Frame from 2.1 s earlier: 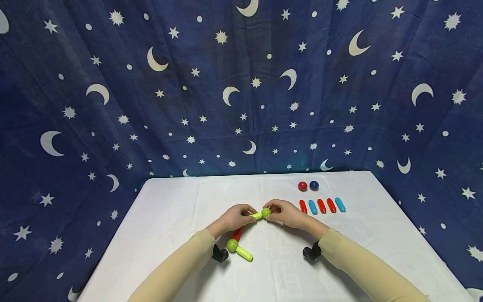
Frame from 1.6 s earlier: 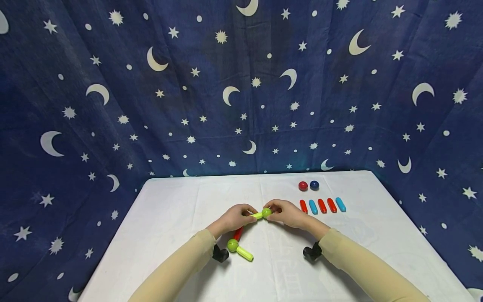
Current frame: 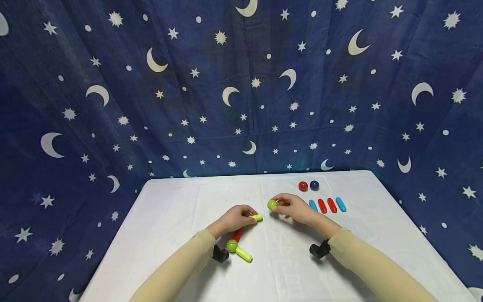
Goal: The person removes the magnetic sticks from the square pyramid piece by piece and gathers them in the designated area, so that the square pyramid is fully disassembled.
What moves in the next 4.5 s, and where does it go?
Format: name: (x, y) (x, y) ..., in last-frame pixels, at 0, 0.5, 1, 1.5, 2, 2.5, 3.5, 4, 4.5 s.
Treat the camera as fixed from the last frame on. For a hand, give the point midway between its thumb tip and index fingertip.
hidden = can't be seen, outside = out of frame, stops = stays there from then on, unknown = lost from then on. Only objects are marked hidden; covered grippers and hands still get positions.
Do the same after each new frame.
lime green magnetic ball: (272, 205) (320, 178) (327, 183) stops
yellow-green magnetic stick: (256, 217) (256, 218) (256, 218) (256, 218) (256, 219) (256, 218) (262, 222) (268, 221) (268, 220)
lime green magnetic ball: (232, 246) (232, 246) (232, 246) (232, 246) (232, 246) (232, 246) (233, 241) (236, 234) (236, 234)
right hand: (274, 206) (322, 178) (332, 183) (331, 185) (331, 185) (332, 185) (273, 209) (267, 225) (267, 224)

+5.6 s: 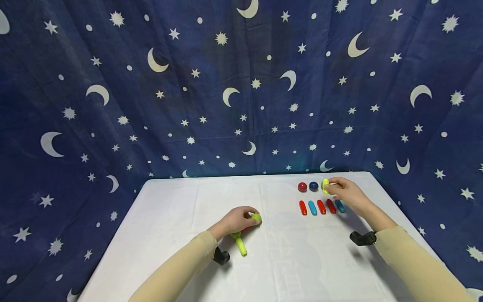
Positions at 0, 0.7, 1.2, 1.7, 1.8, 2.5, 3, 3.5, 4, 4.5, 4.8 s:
yellow-green magnetic stick: (326, 186) (351, 202) stops
lime green magnetic ball: (256, 219) (256, 218) (256, 219) (256, 219) (256, 219) (260, 219) (264, 223) (263, 223) (264, 222) (264, 222) (267, 218)
right hand: (327, 185) (355, 202) (354, 203) (354, 204) (354, 204) (347, 186) (286, 206) (265, 223) (264, 224) (264, 225) (267, 221)

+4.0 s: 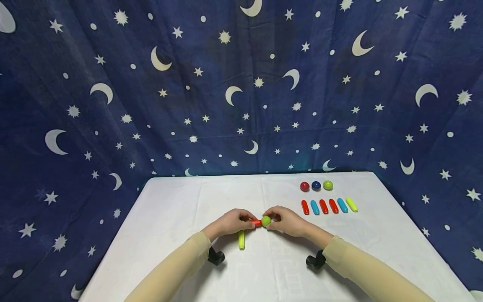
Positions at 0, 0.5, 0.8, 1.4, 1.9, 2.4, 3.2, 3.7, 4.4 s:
lime green magnetic ball: (266, 221) (266, 221) (269, 218) (308, 186) (342, 181) stops
right hand: (266, 223) (266, 224) (269, 220) (310, 187) (346, 182) (346, 185) (345, 185) (346, 186) (351, 186)

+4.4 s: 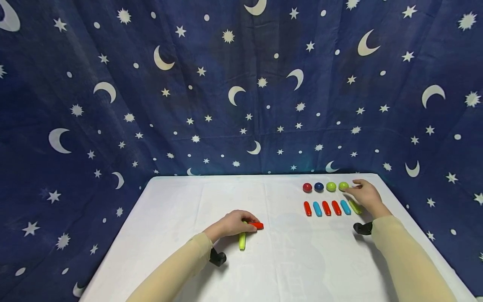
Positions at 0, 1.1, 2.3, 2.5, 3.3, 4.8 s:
red magnetic stick: (257, 226) (265, 227) (270, 226) (271, 224) (354, 189) (366, 205)
yellow-green magnetic stick: (242, 241) (247, 234) (253, 234) stops
right hand: (355, 188) (276, 218) (271, 230) (274, 227) (357, 189) (368, 205)

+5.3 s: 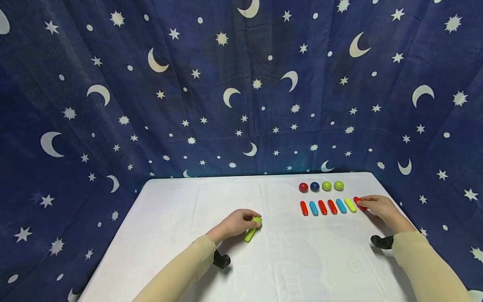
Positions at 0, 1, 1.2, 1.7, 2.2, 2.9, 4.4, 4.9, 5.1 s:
yellow-green magnetic stick: (250, 235) (251, 233) (252, 231) (252, 227) stops
right hand: (364, 203) (335, 187) (307, 196) (267, 223) stops

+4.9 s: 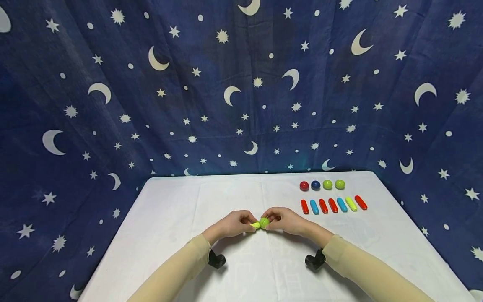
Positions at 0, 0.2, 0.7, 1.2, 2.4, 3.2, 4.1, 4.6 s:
lime green magnetic ball: (264, 223) (264, 223) (264, 222) (285, 200) (353, 182) stops
right hand: (265, 225) (265, 224) (266, 224) (288, 201) (361, 182) stops

